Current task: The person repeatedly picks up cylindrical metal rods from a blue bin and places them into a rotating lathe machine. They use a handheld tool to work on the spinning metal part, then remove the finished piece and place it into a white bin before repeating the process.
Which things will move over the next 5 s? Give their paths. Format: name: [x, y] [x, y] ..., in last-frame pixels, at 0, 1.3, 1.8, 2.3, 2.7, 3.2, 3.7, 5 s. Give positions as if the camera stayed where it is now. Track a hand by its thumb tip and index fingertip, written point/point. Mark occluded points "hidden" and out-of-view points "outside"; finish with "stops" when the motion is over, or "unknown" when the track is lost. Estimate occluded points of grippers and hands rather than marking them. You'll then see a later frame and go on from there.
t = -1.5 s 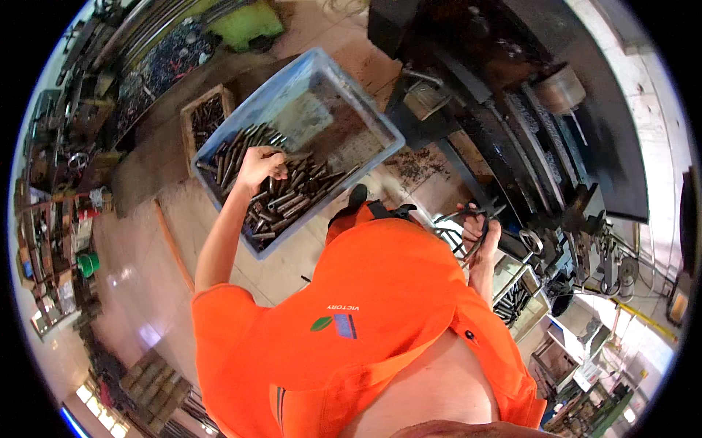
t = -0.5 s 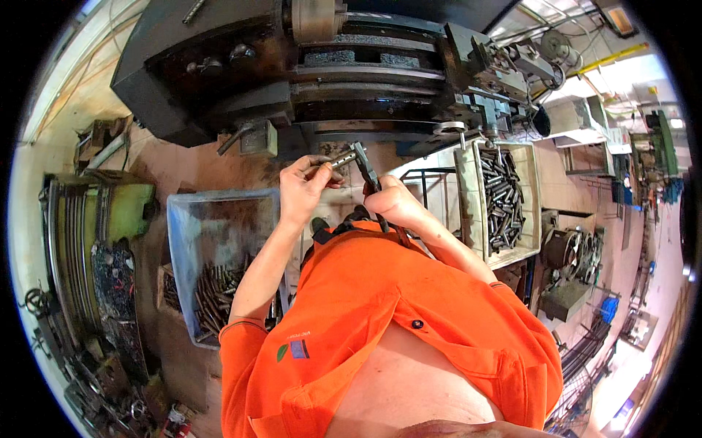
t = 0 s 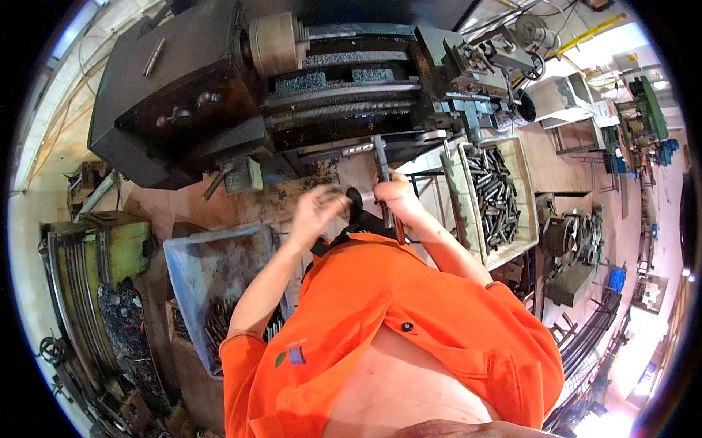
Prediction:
long dark metal pliers: [384, 175] [355, 65] [351, 68] [343, 69] [348, 71] [345, 70] [352, 70] [347, 66]
cylindrical metal rod with holes: [362, 148] [331, 42] [329, 45] stops
left hand: [345, 197]/[343, 186] [382, 110]/[376, 110] [374, 116]/[367, 115] [368, 117]/[364, 118] [370, 121]/[366, 118] [368, 126]/[359, 120] [375, 125]/[371, 120] [374, 116]/[368, 115]
right hand: [377, 188]/[374, 185] [346, 79]/[349, 78] [343, 79]/[345, 79] [337, 81]/[339, 81] [342, 82]/[344, 83] [342, 79]/[342, 79] [347, 77]/[349, 80] [341, 77]/[345, 80]

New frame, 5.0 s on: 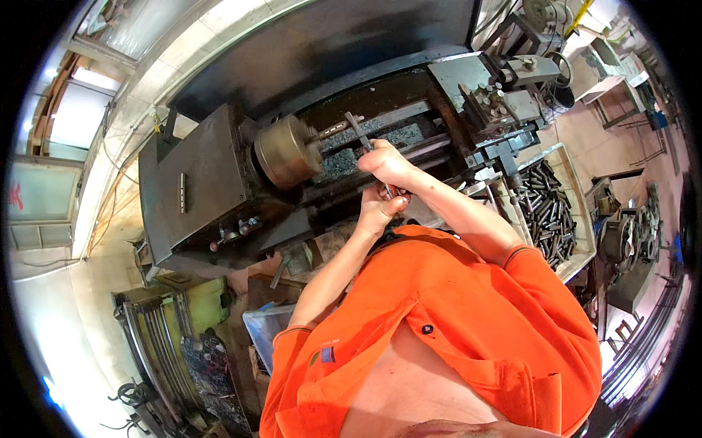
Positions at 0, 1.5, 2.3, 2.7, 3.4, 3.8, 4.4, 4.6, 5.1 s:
long dark metal pliers: [367, 146] [538, 228] [443, 250] [431, 272] [430, 256] [430, 260] [376, 311] [386, 303] [402, 287]
cylindrical metal rod with holes: hidden hidden hidden hidden hidden [317, 384] [334, 311] [348, 309] [369, 283]
left hand: [407, 197]/[401, 191] [507, 252]/[507, 239] [324, 359]/[317, 354] [338, 353]/[332, 347] [350, 373]/[346, 365] [324, 382]/[324, 387] [336, 325]/[330, 319] [349, 319]/[343, 313] [367, 297]/[363, 289]
right hand: [365, 159]/[371, 158] [546, 225]/[537, 216] [451, 235]/[431, 246] [433, 260]/[418, 264] [428, 240]/[416, 255] [427, 245]/[415, 259] [395, 321]/[387, 321] [400, 318]/[393, 314] [407, 309]/[411, 298]

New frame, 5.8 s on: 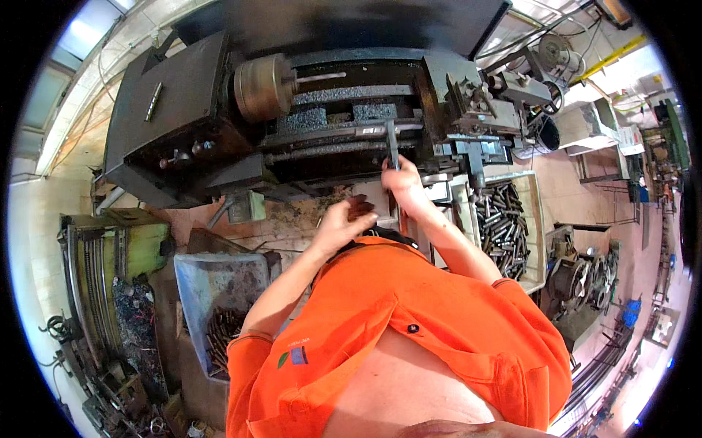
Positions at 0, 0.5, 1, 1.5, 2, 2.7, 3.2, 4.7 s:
long dark metal pliers: [394, 160] [389, 110] [368, 104] [357, 106] [352, 106] [356, 108] [351, 108] [339, 106]
cylindrical metal rod with holes: [375, 131] [372, 81] [350, 79] [340, 82] [334, 81] [336, 84] [332, 85] [318, 83]
left hand: [372, 214]/[368, 200] [402, 166]/[399, 152] [385, 160]/[383, 155] [367, 162]/[368, 161] [364, 162]/[363, 162] [370, 169]/[362, 163] [369, 172]/[359, 164] [366, 161]/[362, 159]
right hand: [384, 176]/[382, 171] [379, 122]/[380, 119] [357, 118]/[362, 120] [343, 121]/[348, 121] [338, 121]/[343, 123] [345, 123]/[349, 121] [342, 122]/[347, 119] [335, 120]/[340, 121]

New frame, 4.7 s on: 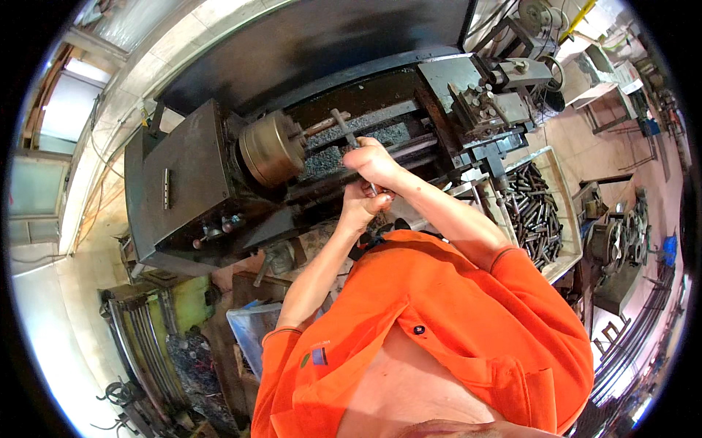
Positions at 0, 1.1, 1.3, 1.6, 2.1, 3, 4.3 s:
long dark metal pliers: [353, 143] [377, 135] [406, 138] [460, 182] [499, 255] [445, 250] [416, 260]
cylindrical metal rod with holes: [326, 125] [353, 112] [390, 106] [476, 156] [517, 237] hidden hidden
left hand: [393, 196]/[388, 191] [410, 192]/[403, 190] [424, 201]/[412, 188] [445, 226]/[429, 180] [448, 258]/[447, 237] [364, 315]/[351, 304] [303, 371]/[301, 373]
right hand: [353, 158]/[357, 157] [373, 147]/[374, 146] [398, 150]/[397, 146] [449, 194]/[443, 165] [498, 253]/[489, 249] [458, 236]/[440, 243] [415, 245]/[405, 258]

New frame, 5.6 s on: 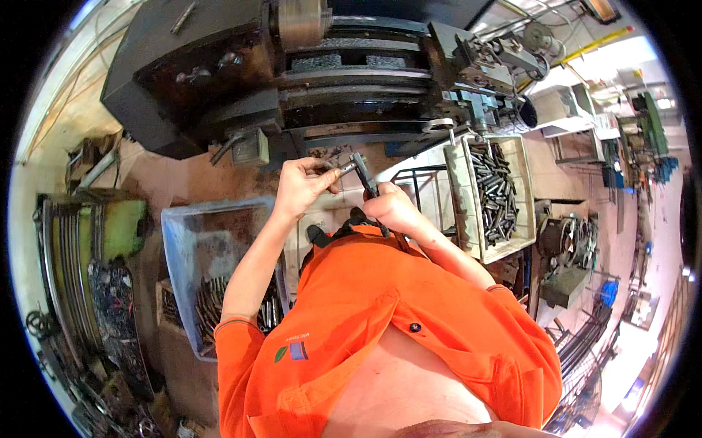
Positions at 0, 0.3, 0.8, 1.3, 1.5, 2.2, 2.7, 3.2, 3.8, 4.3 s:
long dark metal pliers: [370, 188] [389, 176] [406, 72] [406, 50] [398, 48] [378, 49] [364, 50] [372, 50] stops
cylindrical metal rod with holes: [342, 171] [365, 155] [393, 47] [390, 26] [382, 26] [362, 28] [347, 28] [353, 29] stops
left hand: [339, 172]/[336, 172] [353, 157]/[350, 154] [422, 123]/[411, 114] [426, 89]/[415, 89] [418, 89]/[409, 91] [392, 92]/[389, 95] [387, 93]/[381, 94] [393, 95]/[388, 95] stops
right hand: [368, 209]/[373, 206] [384, 190]/[385, 193] [394, 81]/[394, 81] [396, 60]/[396, 60] [388, 59]/[390, 62] [367, 63]/[369, 61] [360, 61]/[361, 58] stops

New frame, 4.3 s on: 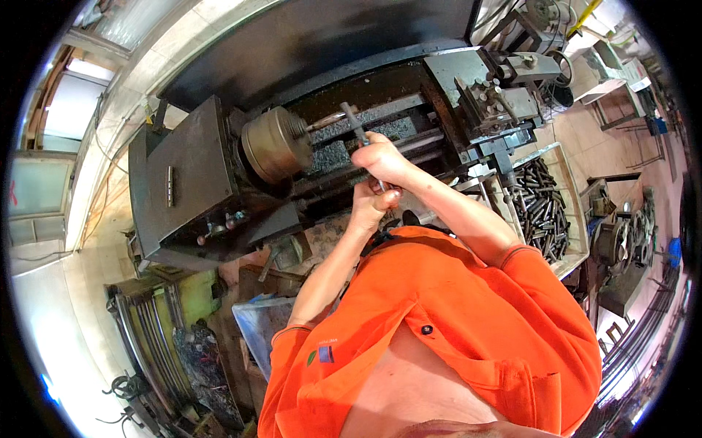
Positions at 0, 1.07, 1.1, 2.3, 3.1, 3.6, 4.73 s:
long dark metal pliers: [362, 138] [364, 137] [368, 135] [519, 248] [456, 244] [422, 265] [372, 303]
cylindrical metal rod with holes: [333, 118] [332, 118] [337, 117] [545, 229] hidden hidden hidden
left hand: [398, 188]/[396, 188] [400, 186]/[395, 184] [403, 186]/[397, 184] [494, 266]/[498, 236] [372, 313]/[359, 306] [317, 359]/[311, 354] [322, 334]/[325, 323]
right hand: [359, 154]/[362, 149] [358, 152]/[364, 151] [362, 150]/[367, 150] [519, 243]/[512, 237] [472, 231]/[452, 239] [427, 249]/[411, 258] [387, 313]/[379, 311]

